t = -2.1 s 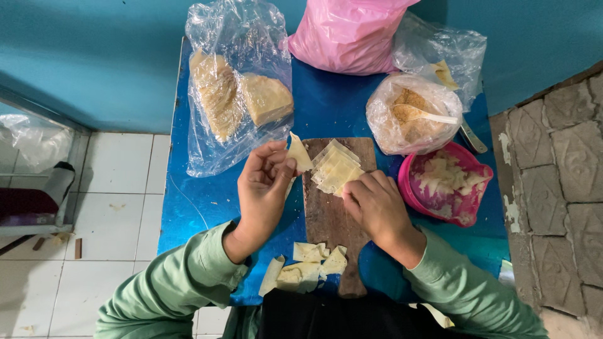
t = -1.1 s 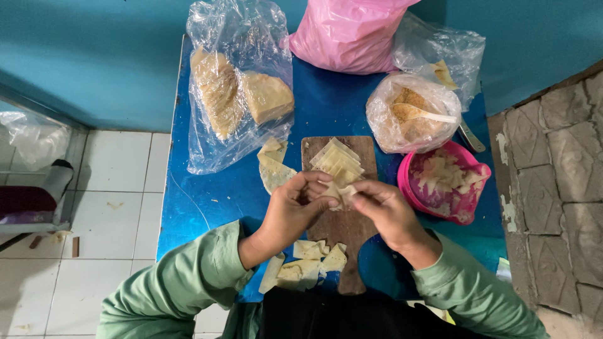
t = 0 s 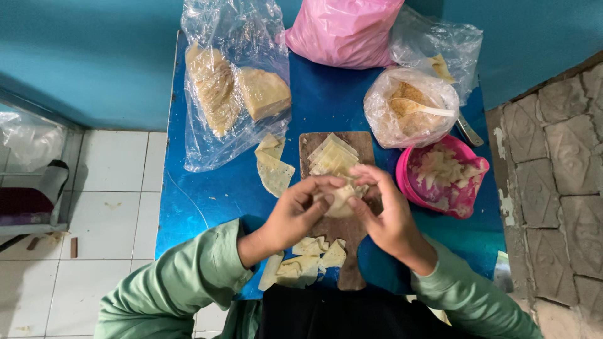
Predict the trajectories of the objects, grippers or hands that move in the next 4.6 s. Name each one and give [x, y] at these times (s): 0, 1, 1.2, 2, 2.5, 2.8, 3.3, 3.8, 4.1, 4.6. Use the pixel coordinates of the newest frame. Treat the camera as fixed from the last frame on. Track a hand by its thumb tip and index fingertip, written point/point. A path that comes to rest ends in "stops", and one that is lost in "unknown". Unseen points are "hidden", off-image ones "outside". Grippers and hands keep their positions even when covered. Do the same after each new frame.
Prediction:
thin pale pastry wrapper: [343, 198] [344, 197] [340, 211] [340, 205] [342, 206] [342, 206] hidden hidden hidden hidden
thin pale pastry wrapper: [272, 160] [272, 160] [272, 160] [274, 145] [279, 177] [330, 191] [351, 213] [353, 224] hidden hidden
thin pale pastry wrapper: [334, 254] [334, 254] [334, 254] [334, 254] [334, 254] [334, 254] [334, 254] [334, 258] [349, 258] [353, 223]
left hand: [332, 199]/[343, 180] [295, 192]/[296, 187] [335, 218]/[329, 205] [281, 170]/[296, 152] [275, 162]/[269, 155] [315, 194]/[307, 188] [335, 213]/[342, 186] [333, 247]/[347, 240] [342, 239]/[340, 232] [337, 215]/[337, 187]
right hand: [352, 201]/[360, 173] [348, 213]/[354, 183] [346, 217]/[345, 183] [358, 204]/[365, 193] [362, 200]/[367, 195] [365, 197]/[363, 184] [361, 210]/[365, 185] [364, 214]/[365, 209] [343, 249]/[351, 232] [365, 220]/[372, 212]

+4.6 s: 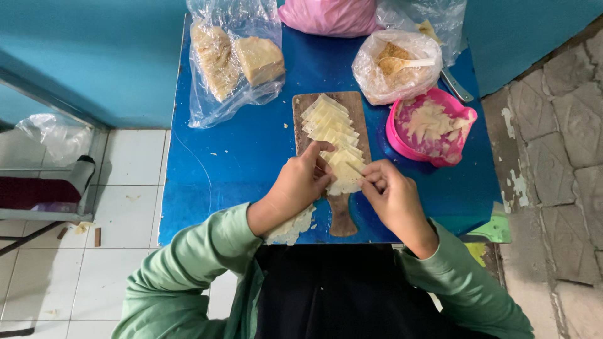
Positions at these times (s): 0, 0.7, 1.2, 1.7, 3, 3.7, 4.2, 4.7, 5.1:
fanned stack of pastry wrappers: [333, 137] [333, 137] [333, 137] [333, 137] [331, 150] [324, 144] stops
thin pale pastry wrapper: [345, 175] [346, 170] [330, 177] stops
left hand: [333, 176]/[332, 149] [332, 173]/[330, 158] [357, 246]/[360, 209] [323, 265]/[343, 222] [325, 178]/[319, 141] [319, 184]/[316, 144] stops
right hand: [361, 183]/[368, 175] [361, 177]/[364, 174] [411, 171]/[429, 135] [408, 176]/[432, 155] [372, 197]/[363, 166] [365, 178]/[334, 167] [367, 193]/[327, 183] [363, 198]/[330, 189] [369, 157]/[329, 146]

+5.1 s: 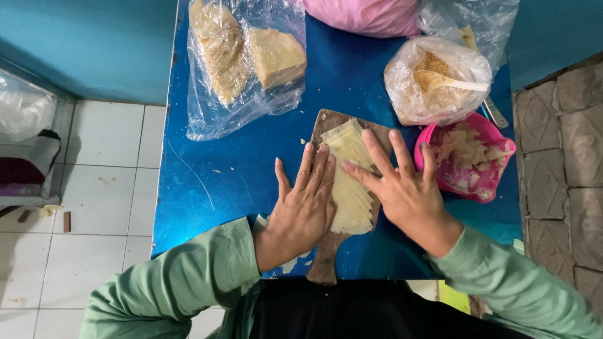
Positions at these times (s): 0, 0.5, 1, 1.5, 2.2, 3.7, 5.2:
left hand: [329, 201]/[329, 156] [330, 198]/[328, 155] [330, 198]/[329, 154] [330, 198]/[329, 154] [330, 193]/[329, 151] [337, 186]/[335, 144] [335, 187]/[334, 145]
right hand: [386, 174]/[343, 159] [389, 152]/[357, 131] [388, 162]/[361, 138] [392, 156]/[368, 141] [385, 125]/[350, 107] [400, 208]/[362, 202] [392, 152]/[363, 128]

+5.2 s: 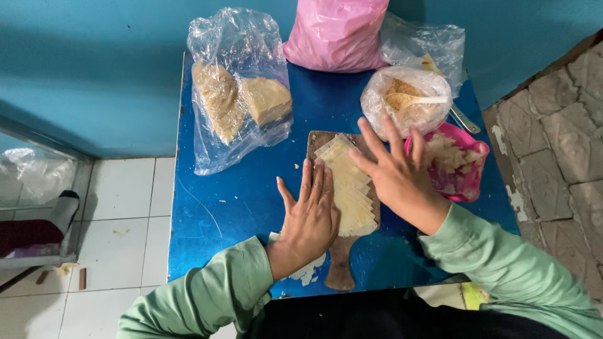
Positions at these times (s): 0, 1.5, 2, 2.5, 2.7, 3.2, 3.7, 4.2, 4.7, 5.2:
right hand: [380, 169]/[350, 151] [379, 190]/[347, 170] [435, 198]/[435, 182] [439, 197]/[439, 182] [391, 200]/[360, 185] [384, 193]/[344, 186] [384, 180]/[354, 165] [367, 175]/[346, 154] [384, 224]/[361, 208] [399, 216]/[391, 214]

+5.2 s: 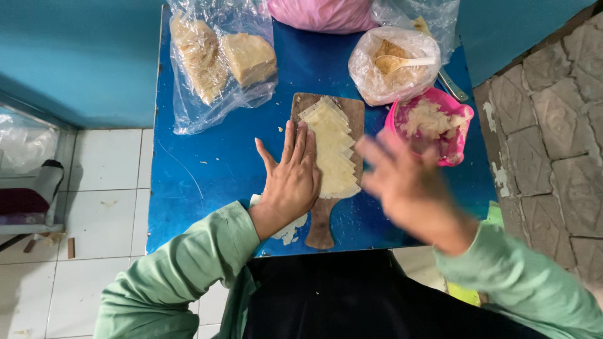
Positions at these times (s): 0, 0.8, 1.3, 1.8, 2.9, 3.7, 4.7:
white plastic spoon: [403, 62] [401, 61] [405, 100] [358, 163] [384, 67] stops
thin pale pastry wrapper: [336, 183] [336, 183] [336, 183] [336, 183] [343, 162] [342, 164] [338, 161]
left hand: [314, 170]/[307, 132] [318, 145]/[313, 113] [317, 153]/[311, 149] [317, 174]/[309, 170] [334, 170]/[334, 163] [331, 186]/[337, 171] [334, 178]/[333, 165]
right hand: [382, 182]/[374, 180] [399, 35]/[394, 35] [428, 97]/[420, 94] [384, 178]/[370, 167] [355, 176]/[363, 169] [352, 178]/[356, 160] [346, 176]/[346, 167]

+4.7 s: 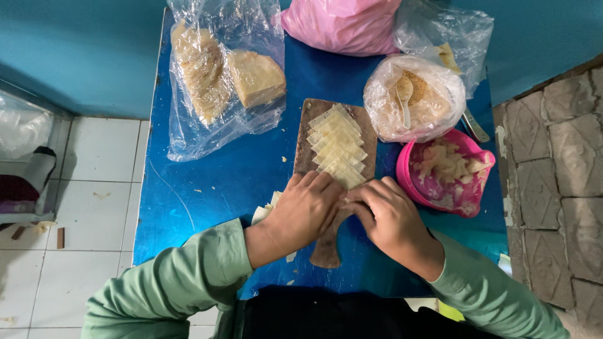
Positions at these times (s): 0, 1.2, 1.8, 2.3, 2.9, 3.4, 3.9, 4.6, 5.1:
white plastic spoon: [405, 101] [405, 101] [405, 101] [405, 101] [405, 101] [414, 96] [419, 87] [442, 91] [369, 181]
thin pale pastry wrapper: [344, 196] [344, 179] [339, 171] [367, 121] hidden hidden hidden hidden hidden
left hand: [338, 207]/[338, 193] [331, 188]/[335, 177] [325, 183]/[329, 167] [331, 186]/[325, 173] [330, 185]/[322, 174] [325, 185]/[318, 180] [327, 193]/[316, 183] [328, 191]/[319, 184] [323, 190]/[320, 176]
right hand: [350, 207]/[352, 197] [355, 184]/[352, 181] [356, 183]/[345, 169] [374, 129]/[376, 128] [412, 12]/[411, 14] [419, 98]/[422, 82] [411, 82]/[418, 77] [461, 78]/[459, 73] [390, 183]/[388, 177]

